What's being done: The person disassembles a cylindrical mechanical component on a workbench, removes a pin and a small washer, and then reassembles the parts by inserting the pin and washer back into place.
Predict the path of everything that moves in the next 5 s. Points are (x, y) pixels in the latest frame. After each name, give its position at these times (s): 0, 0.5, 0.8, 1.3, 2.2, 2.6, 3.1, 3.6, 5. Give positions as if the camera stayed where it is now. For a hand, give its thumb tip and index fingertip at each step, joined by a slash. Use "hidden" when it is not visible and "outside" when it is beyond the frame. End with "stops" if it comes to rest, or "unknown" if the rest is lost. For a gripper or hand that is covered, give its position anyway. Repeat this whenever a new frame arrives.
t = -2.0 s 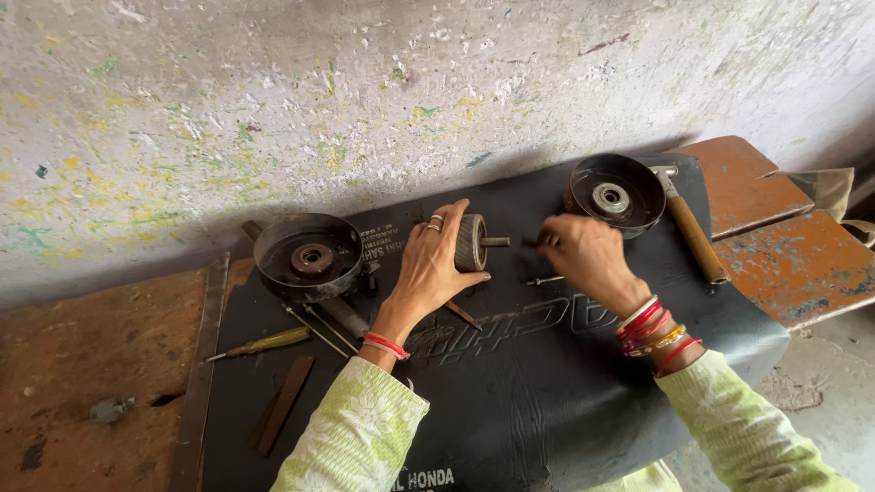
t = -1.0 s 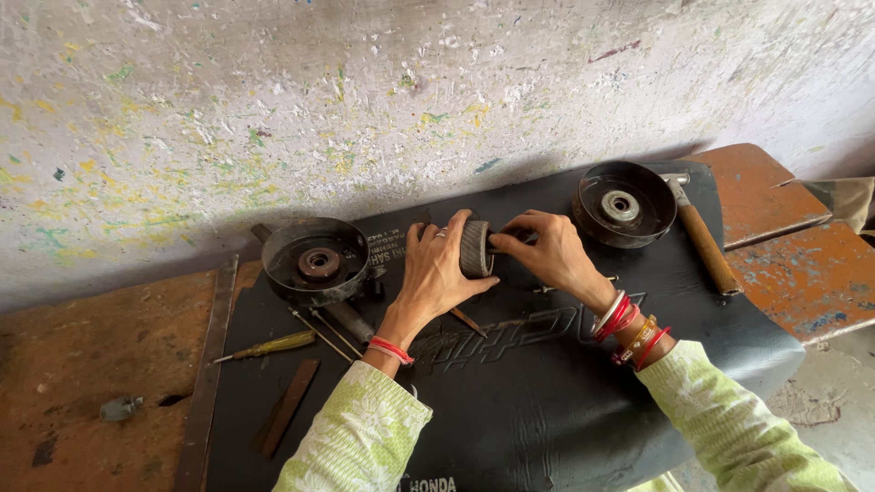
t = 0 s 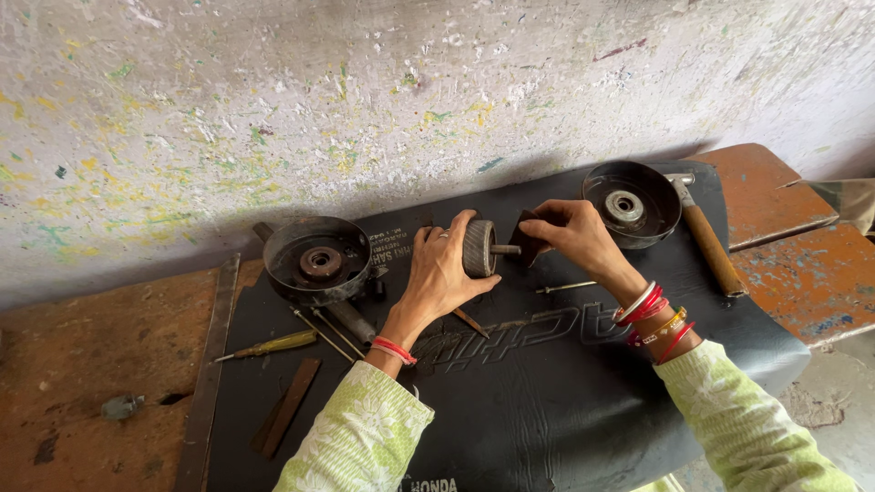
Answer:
brown sandpaper piece: (528, 239) (505, 241) (517, 242) (506, 258) (497, 247) (503, 257) (503, 252) (548, 249) (559, 245)
black motor cover with rusty hub: (319, 261) (319, 261) (319, 261) (319, 261) (319, 261) (319, 261) (319, 261) (319, 261) (205, 307)
right hand: (529, 225)/(528, 222) (504, 241)/(507, 236) (505, 252)/(514, 231) (514, 266)/(503, 253) (508, 269)/(502, 260) (510, 270)/(504, 253) (510, 265)/(506, 251) (537, 257)/(545, 243) (251, 334)/(253, 327)

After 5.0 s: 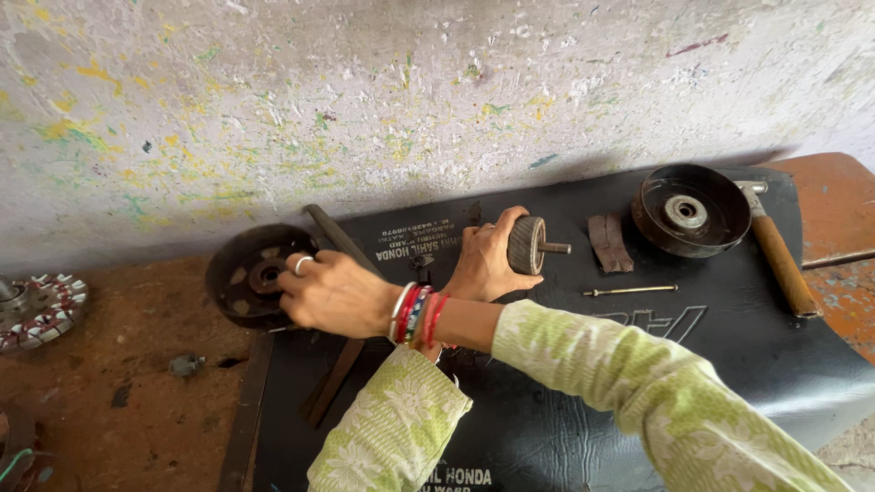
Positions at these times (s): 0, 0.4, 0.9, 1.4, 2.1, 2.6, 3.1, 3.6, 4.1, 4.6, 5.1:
small dark washer: hidden hidden hidden hidden (575, 207) (576, 229) (574, 234) (572, 228) (570, 230) stops
left hand: (537, 280)/(526, 215) (536, 278)/(522, 219) (509, 284)/(504, 256) (513, 292)/(506, 258) (543, 278)/(529, 204) (543, 278)/(522, 201) stops
right hand: (306, 304)/(308, 298) (370, 255)/(364, 245) (410, 271)/(429, 246) (416, 256)/(420, 242) (582, 202)/(571, 197) (581, 227)/(576, 221) (581, 228)/(578, 222) (577, 233)/(579, 220) (579, 233)/(575, 225) (573, 239)/(570, 222) (584, 241)/(579, 231)

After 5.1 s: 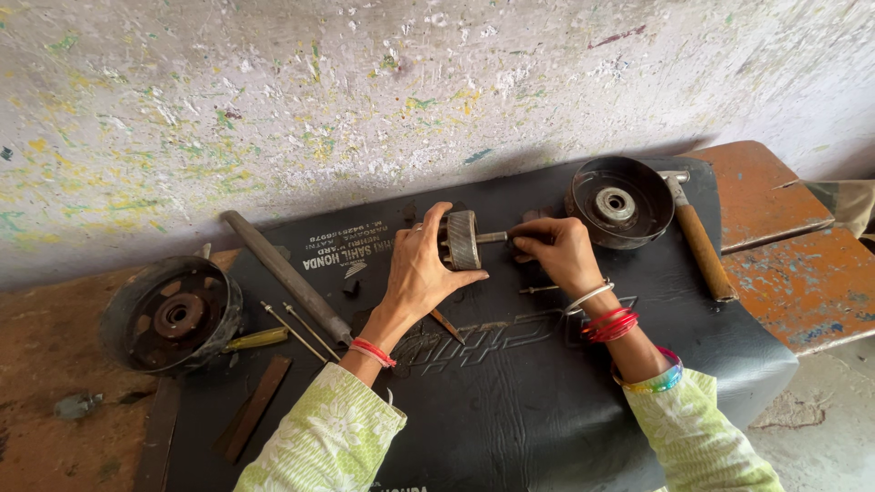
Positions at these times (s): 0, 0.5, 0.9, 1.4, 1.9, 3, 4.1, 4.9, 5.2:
small dark washer: (510, 235) hidden hidden hidden hidden hidden (501, 254) stops
small black bushing: (351, 287) (351, 287) (351, 287) (351, 287) (351, 287) (485, 233) (510, 228) (505, 235) (501, 238)
left hand: (484, 278)/(448, 203) (485, 279)/(450, 205) (468, 275)/(449, 200) (455, 251)/(450, 230) (457, 250)/(453, 228) (489, 242)/(477, 209) (481, 270)/(459, 206) (479, 276)/(465, 210) (477, 281)/(467, 210)
right hand: (520, 240)/(514, 231) (512, 239)/(511, 212) (499, 241)/(499, 225) (501, 237)/(500, 222) (499, 239)/(499, 224) (496, 241)/(496, 216) (513, 237)/(512, 216) (495, 246)/(497, 226) (488, 249)/(490, 229)

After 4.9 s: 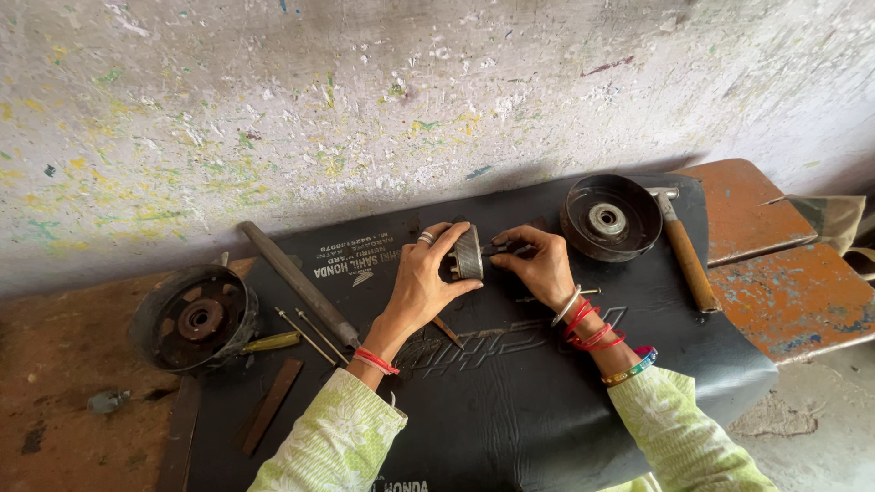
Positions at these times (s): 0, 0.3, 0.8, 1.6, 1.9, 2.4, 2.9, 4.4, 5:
left hand: (479, 287)/(466, 225) (477, 292)/(468, 226) (477, 290)/(465, 224) (479, 288)/(466, 225) (478, 288)/(467, 224) (282, 278)/(267, 256) (105, 358)/(108, 373) (527, 202)/(535, 144) (477, 291)/(451, 227)
right hand: (495, 258)/(497, 240) (488, 262)/(491, 243) (528, 237)/(527, 232) (498, 275)/(506, 252) (507, 271)/(504, 236) (493, 267)/(490, 251) (491, 266)/(487, 250) (501, 263)/(497, 248) (520, 245)/(520, 232)

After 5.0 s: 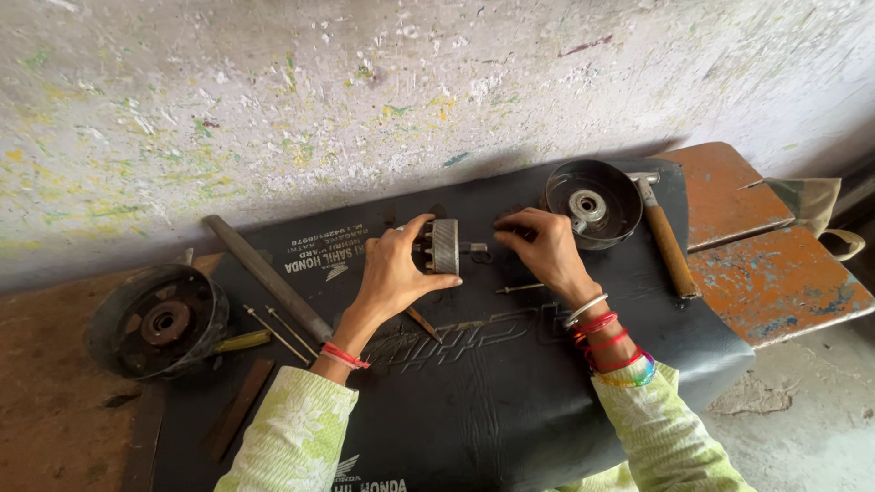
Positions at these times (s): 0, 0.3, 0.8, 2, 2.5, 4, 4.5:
small dark washer: (481, 257) (481, 259) (478, 255) (479, 258) (474, 234) (467, 233) (466, 233)
left hand: (456, 285)/(428, 219) (451, 278)/(425, 220) (442, 268)/(397, 212) (444, 269)/(408, 214) stops
right hand: (499, 237)/(498, 224) (486, 262)/(488, 246) (483, 262)/(483, 245) (484, 267)/(481, 252) (479, 240)/(479, 227) (475, 234)/(468, 220) (469, 243)/(468, 222)

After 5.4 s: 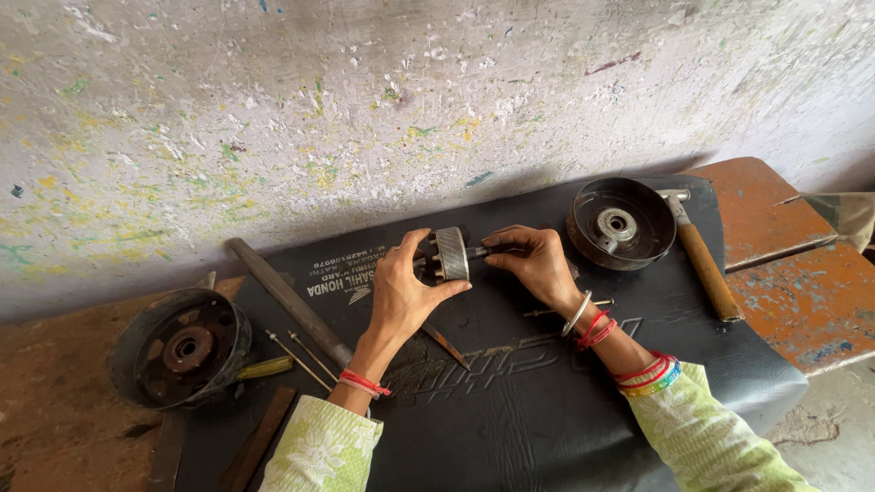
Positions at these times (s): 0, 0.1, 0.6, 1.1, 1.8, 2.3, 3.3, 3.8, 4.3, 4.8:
right hand: (489, 261)/(485, 243) (490, 262)/(486, 243) (488, 265)/(486, 242) (490, 255)/(485, 244) (496, 265)/(485, 231) (504, 241)/(499, 229) (488, 260)/(485, 241) stops

